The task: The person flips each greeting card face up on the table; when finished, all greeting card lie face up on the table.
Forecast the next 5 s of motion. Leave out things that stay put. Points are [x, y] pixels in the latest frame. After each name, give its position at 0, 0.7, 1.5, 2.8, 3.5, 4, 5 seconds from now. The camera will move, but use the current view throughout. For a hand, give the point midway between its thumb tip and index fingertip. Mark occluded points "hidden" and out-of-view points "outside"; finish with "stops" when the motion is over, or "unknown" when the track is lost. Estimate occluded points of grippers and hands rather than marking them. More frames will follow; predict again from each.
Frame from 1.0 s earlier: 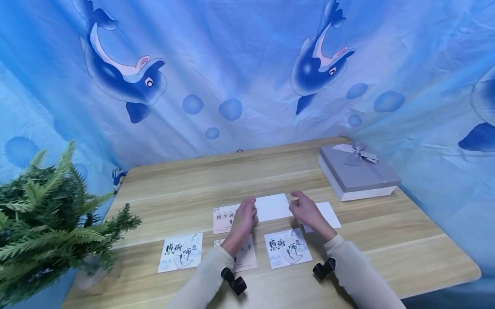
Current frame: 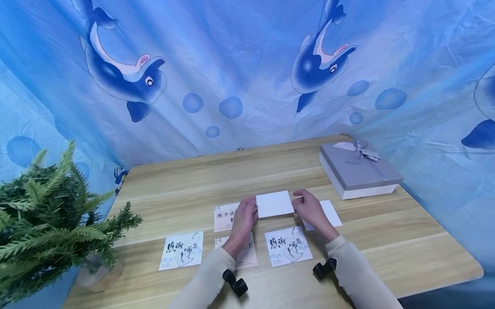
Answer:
left hand: [250, 201] [247, 201] [251, 207] [254, 212] [255, 213] stops

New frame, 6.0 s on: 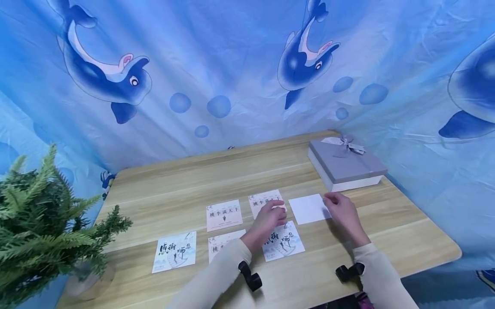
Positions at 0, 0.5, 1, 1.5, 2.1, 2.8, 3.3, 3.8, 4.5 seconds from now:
left hand: [280, 209] [285, 210] [289, 212] [288, 207] [283, 204] [282, 201] [287, 205] [288, 204] [289, 212]

